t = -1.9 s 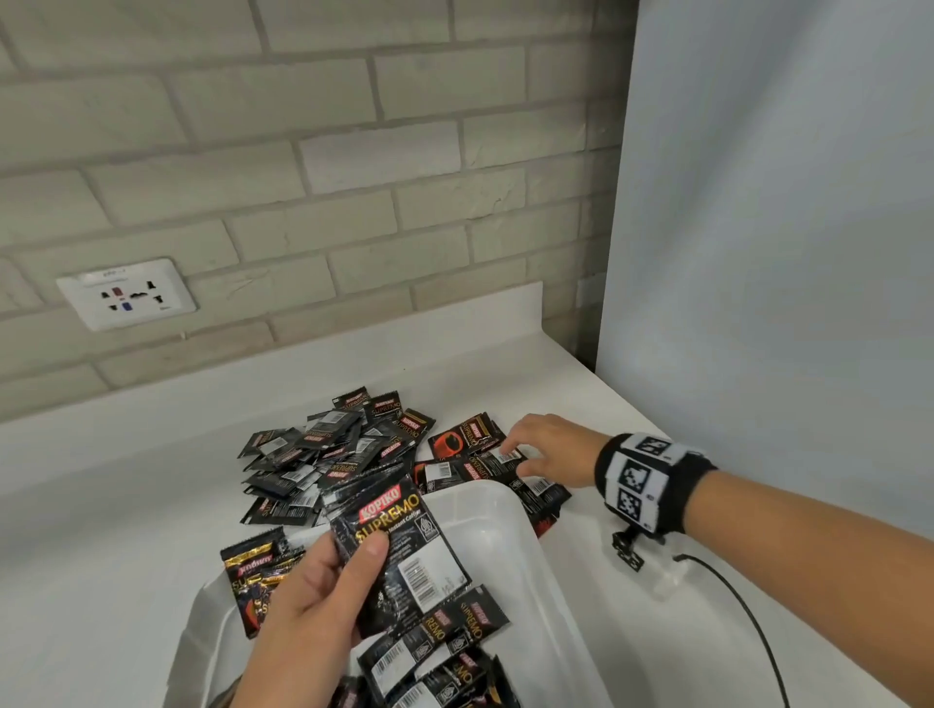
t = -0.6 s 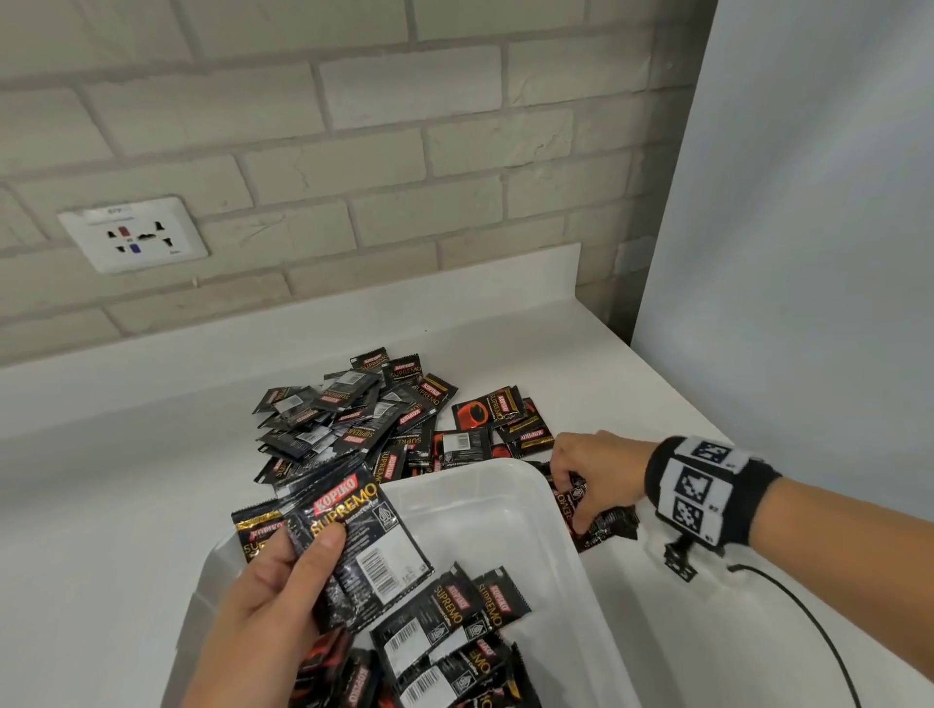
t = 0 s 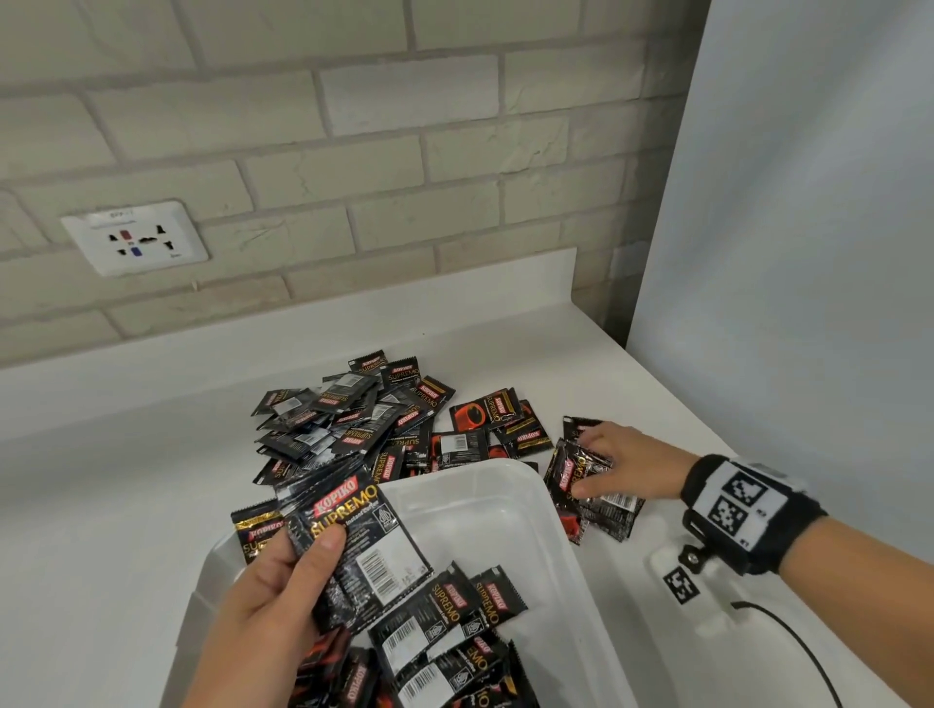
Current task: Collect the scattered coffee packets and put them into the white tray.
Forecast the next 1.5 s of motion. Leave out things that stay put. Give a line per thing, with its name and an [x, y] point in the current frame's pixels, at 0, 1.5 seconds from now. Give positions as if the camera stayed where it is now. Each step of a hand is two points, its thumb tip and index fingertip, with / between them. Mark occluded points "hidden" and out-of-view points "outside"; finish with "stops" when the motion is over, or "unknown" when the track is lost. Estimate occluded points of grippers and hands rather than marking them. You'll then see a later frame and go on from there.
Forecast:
stack of black coffee packets: [358, 546] [181, 704]
bunch of black coffee packets: [591, 485] [569, 606]
left hand: [358, 612]/[382, 522] outside/[204, 615]
right hand: [569, 488]/[577, 449] [545, 635]/[500, 459]

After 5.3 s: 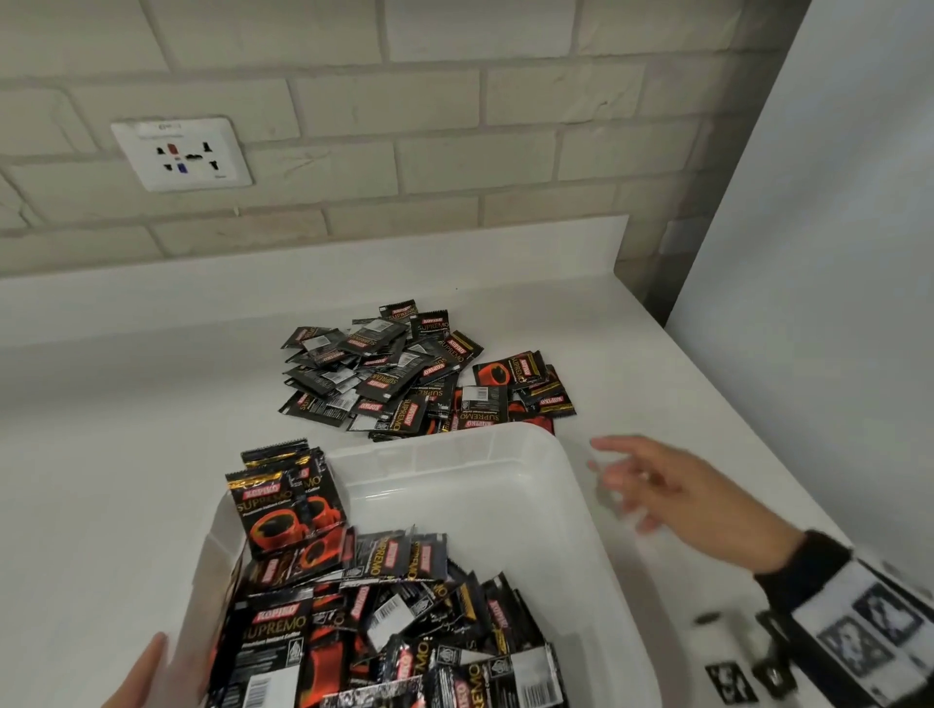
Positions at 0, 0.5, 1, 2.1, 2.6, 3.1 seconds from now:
small pile of coffee packets: [485, 397] hidden hidden hidden hidden [659, 548]

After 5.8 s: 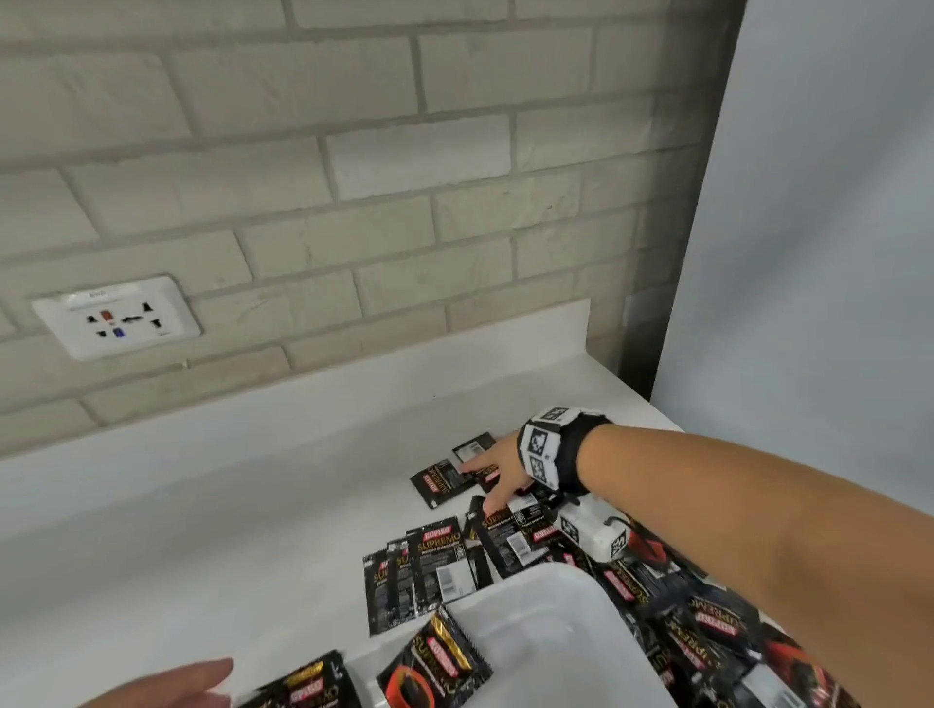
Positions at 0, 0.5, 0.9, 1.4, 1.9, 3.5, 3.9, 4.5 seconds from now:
large pile of coffee packets: [489, 526] [508, 515] [540, 520] stops
right hand: [485, 513]/[458, 465] [493, 461]/[505, 458] unknown

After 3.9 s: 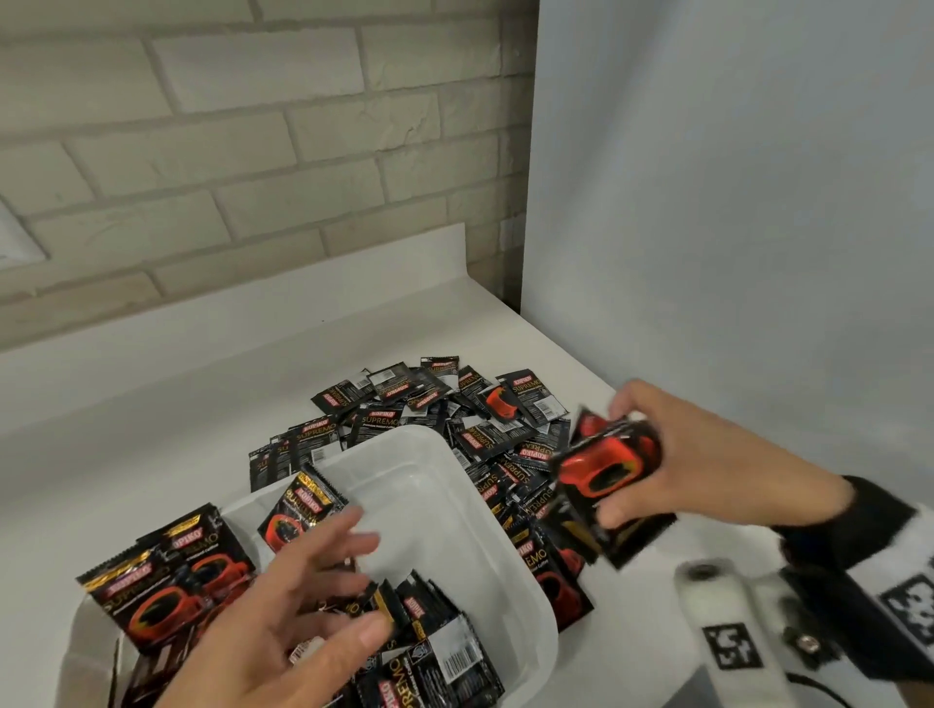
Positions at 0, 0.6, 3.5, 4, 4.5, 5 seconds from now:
bunch of red-and-black coffee packets: hidden hidden hidden hidden [26, 661] [158, 687]
handful of black coffee packets: hidden [519, 409] hidden hidden [537, 414] [553, 371]

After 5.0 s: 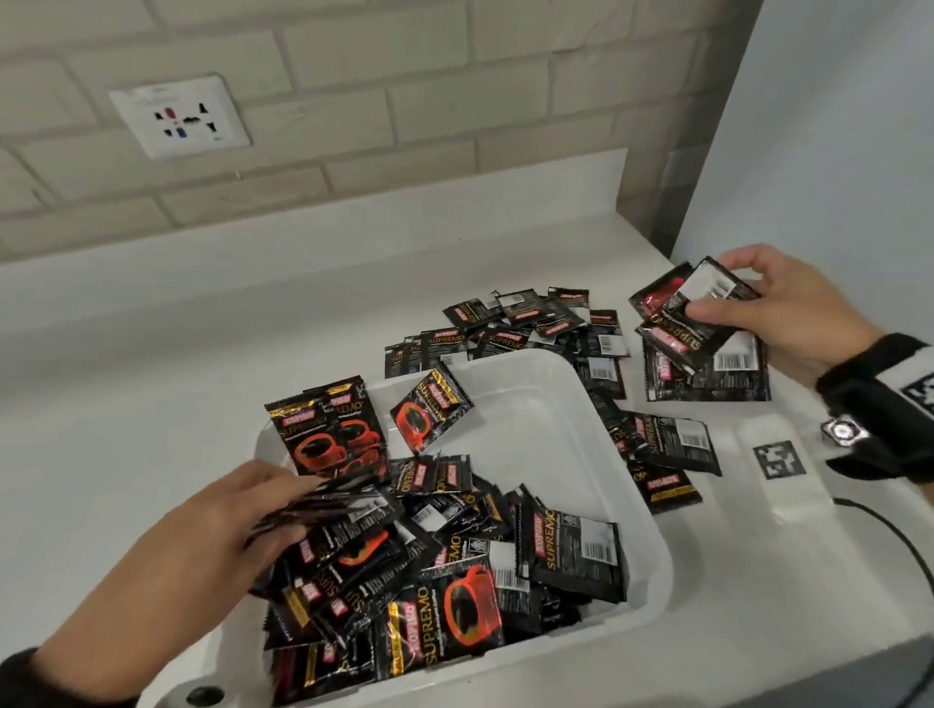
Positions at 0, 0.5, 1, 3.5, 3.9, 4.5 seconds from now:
handful of black coffee packets: [700, 328] [562, 600] [554, 509] [556, 564] stops
right hand: [673, 302]/[707, 265] [531, 601]/[512, 550] [537, 484]/[537, 468] unknown

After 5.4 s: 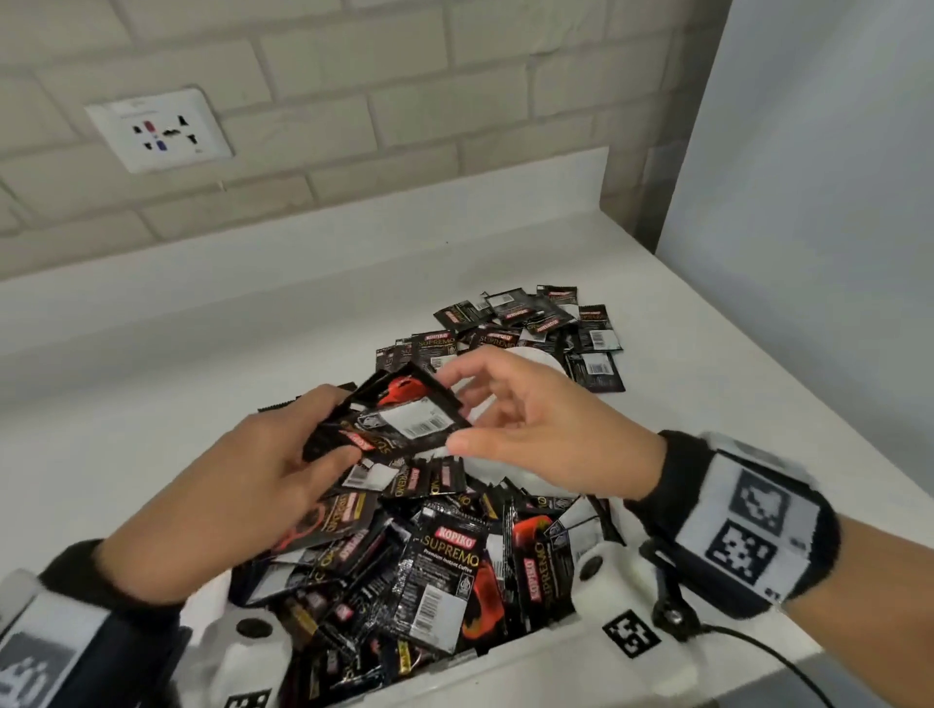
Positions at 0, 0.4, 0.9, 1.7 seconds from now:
handful of black coffee packets: [391, 418] [330, 483] [333, 459] hidden
bunch of black Supremo packets: hidden hidden [540, 304] [523, 289]
left hand: [368, 446]/[369, 425] [309, 496]/[350, 450] [271, 522]/[322, 440] unknown
right hand: [437, 439]/[423, 375] [466, 437]/[442, 374] [621, 320]/[620, 319] [521, 324]/[556, 286]

